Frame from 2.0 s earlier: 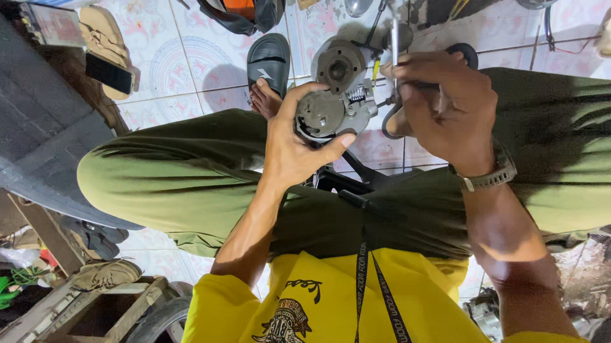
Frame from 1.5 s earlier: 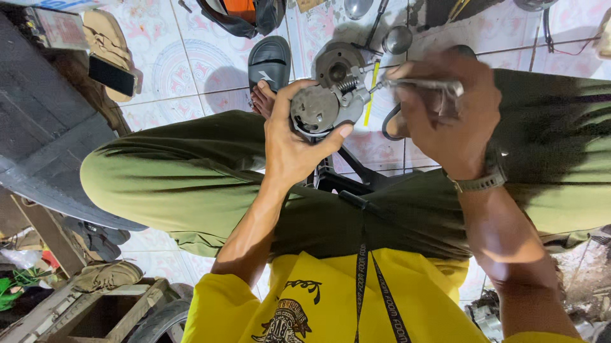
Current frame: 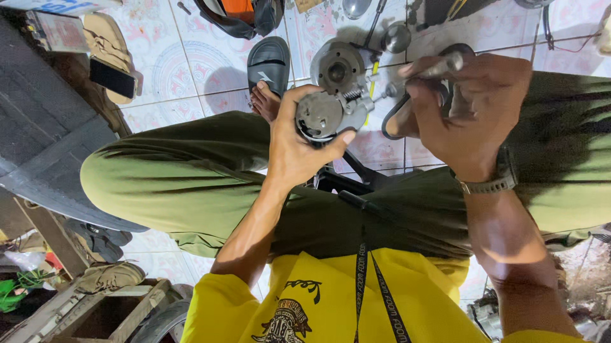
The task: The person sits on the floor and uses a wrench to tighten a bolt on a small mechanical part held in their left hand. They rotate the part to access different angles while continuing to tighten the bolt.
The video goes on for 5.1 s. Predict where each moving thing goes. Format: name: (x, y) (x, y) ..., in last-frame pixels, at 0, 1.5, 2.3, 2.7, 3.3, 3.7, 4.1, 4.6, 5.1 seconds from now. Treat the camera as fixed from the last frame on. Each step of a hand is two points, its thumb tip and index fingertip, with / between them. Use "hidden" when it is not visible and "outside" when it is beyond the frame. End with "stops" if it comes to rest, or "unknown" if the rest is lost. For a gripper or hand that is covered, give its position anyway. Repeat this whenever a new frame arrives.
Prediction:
small grey metal mechanical part with spring: (330, 113) (334, 119) (330, 120) (339, 127) (330, 112) (328, 111) (334, 110) (335, 83) (352, 68)
silver combination wrench: (425, 74) (421, 74) (408, 69) (412, 69) (418, 94) (412, 75) (400, 67) (405, 38) outside
left hand: (346, 135)/(317, 93) (351, 139)/(323, 99) (342, 141)/(320, 102) (352, 150)/(329, 105) (351, 133)/(312, 99) (347, 131)/(310, 101) (356, 130)/(315, 95) (360, 101)/(317, 71) (374, 87)/(337, 56)
right hand: (415, 83)/(467, 71) (411, 92)/(461, 83) (408, 76)/(399, 64) (437, 75)/(421, 54) (394, 93)/(395, 77) (402, 77)/(415, 70) (405, 73)/(406, 86) (420, 34)/(415, 39) (471, 1)/(472, 2)

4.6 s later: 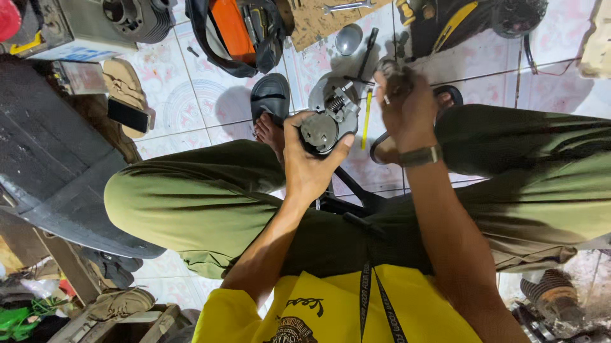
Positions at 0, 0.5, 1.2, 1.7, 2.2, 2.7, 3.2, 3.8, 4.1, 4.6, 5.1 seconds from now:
small grey metal mechanical part with spring: (327, 124) (340, 112) (332, 134) (327, 137) (332, 137) (338, 144) (344, 159) (348, 164) (357, 173) (329, 147) (329, 143)
silver combination wrench: (391, 76) (446, 33) (413, 86) (373, 111) (373, 115) (377, 126) (388, 132) (402, 118) (405, 115) (387, 106) (379, 133)
left hand: (349, 140)/(310, 114) (360, 129)/(326, 102) (353, 151)/(324, 110) (349, 153)/(317, 129) (351, 148)/(320, 129) (361, 164)/(325, 133) (363, 176)/(328, 141) (365, 188)/(335, 150) (372, 195)/(347, 155) (352, 159)/(313, 138) (350, 153)/(315, 134)
right hand: (404, 72)/(400, 77) (453, 36)/(454, 37) (418, 74)/(422, 85) (385, 112)/(376, 105) (373, 119)/(364, 111) (381, 123)/(365, 118) (386, 134)/(378, 116) (408, 122)/(402, 109) (415, 112)/(408, 93) (404, 107)/(386, 99) (381, 135)/(377, 125)

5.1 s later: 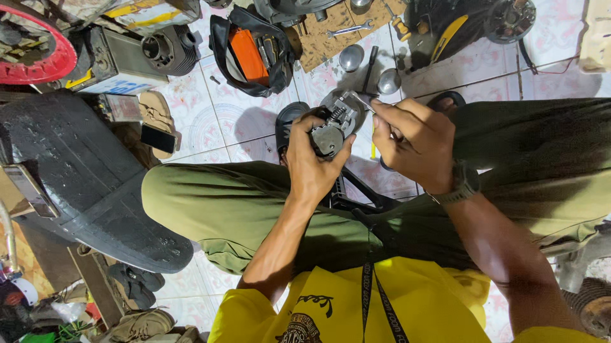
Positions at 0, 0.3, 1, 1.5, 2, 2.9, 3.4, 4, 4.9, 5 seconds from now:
small grey metal mechanical part with spring: (332, 131) (335, 129) (341, 142) (352, 156) (347, 139) (338, 139) (355, 157) (337, 131) (348, 144) (351, 148)
silver combination wrench: (374, 113) (374, 114) (386, 105) (399, 96) (391, 100) (390, 105) (405, 104) (386, 110) stops
left hand: (352, 140)/(319, 124) (352, 135)/(324, 124) (358, 161)/(333, 125) (367, 175)/(354, 143) (358, 156)/(345, 127) (354, 159)/(335, 127) (367, 175)/(361, 144) (352, 148)/(335, 120) (364, 163)/(349, 129) (366, 167)/(353, 132)
right hand: (377, 116)/(371, 106) (376, 116)/(366, 107) (399, 101)/(387, 99) (404, 97)/(392, 71) (392, 103)/(395, 95) (396, 106)/(399, 98) (409, 97)/(406, 88) (407, 111)/(388, 110) (389, 108)/(378, 104) (390, 103)/(380, 95)

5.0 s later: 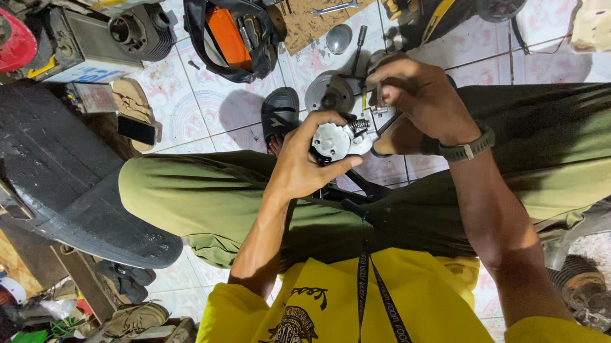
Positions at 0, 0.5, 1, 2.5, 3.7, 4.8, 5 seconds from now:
small grey metal mechanical part with spring: (341, 139) (347, 140) (332, 122) (337, 125) (340, 126) (339, 133) (331, 123)
silver combination wrench: (378, 93) (391, 79) (381, 85) (382, 90) (379, 76) (383, 75) (390, 68)
left hand: (357, 159)/(343, 122) (358, 156)/(350, 126) (345, 139)/(330, 110) (352, 141)/(343, 100) (351, 143)/(349, 108) (357, 153)/(353, 112) (348, 144)/(337, 99)
right hand: (382, 89)/(371, 81) (400, 76)/(412, 46) (389, 86)/(387, 75) (373, 94)/(370, 84) (377, 85)/(383, 58) (389, 78)/(372, 70) (396, 69)/(385, 57)

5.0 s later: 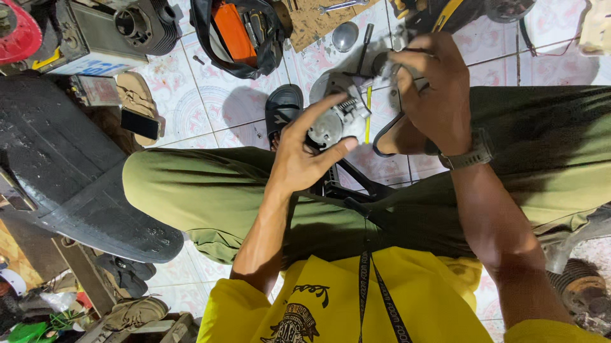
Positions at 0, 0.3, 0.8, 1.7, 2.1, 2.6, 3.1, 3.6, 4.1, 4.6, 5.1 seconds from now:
small grey metal mechanical part with spring: (336, 121) (321, 110) (325, 109) (334, 118) (326, 112) (326, 106) (328, 111) (326, 113) (323, 106) (324, 107) (328, 112)
silver combination wrench: (395, 67) (396, 68) (391, 84) (383, 87) (409, 78) (395, 86) (380, 92) (401, 76) (402, 85) (390, 92) (388, 83)
left hand: (353, 142)/(343, 96) (334, 121)/(319, 86) (334, 118)/(328, 89) (352, 136)/(340, 94) (337, 122)/(325, 89) (330, 122)/(340, 95) (342, 123)/(329, 86) (341, 126)/(327, 89) (328, 118)/(335, 92) (331, 121)/(334, 92) (340, 124)/(326, 88)
right hand: (402, 67)/(391, 55) (401, 77)/(402, 50) (393, 90)/(394, 81) (376, 87)/(380, 77) (415, 82)/(420, 71) (398, 86)/(396, 84) (384, 98)/(381, 93) (398, 80)/(401, 73) (400, 83)/(400, 79) (384, 91)/(386, 86) (381, 84)/(385, 73)

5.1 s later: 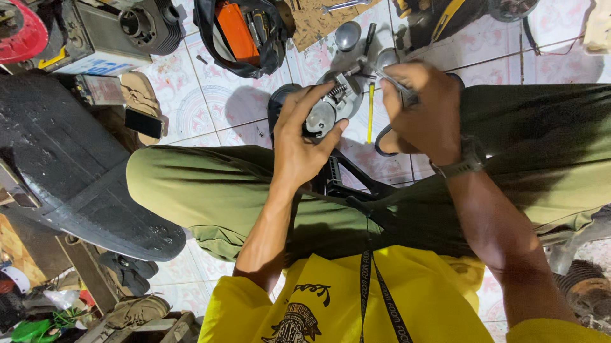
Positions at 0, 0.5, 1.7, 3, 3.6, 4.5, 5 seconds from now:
silver combination wrench: (391, 81) (396, 86) (383, 92) (399, 82) (382, 89) (413, 75) (393, 88)
left hand: (343, 121)/(329, 85) (328, 115)/(333, 88) (347, 125)/(335, 86) (325, 119)/(335, 90) (335, 118)/(325, 88) (332, 121)/(321, 96) (333, 121)/(323, 100)
right hand: (384, 82)/(388, 70) (389, 90)/(395, 84) (372, 95)/(383, 95) (401, 85)/(403, 76) (383, 97)/(383, 92) (412, 80)/(419, 69) (388, 93)/(396, 82)

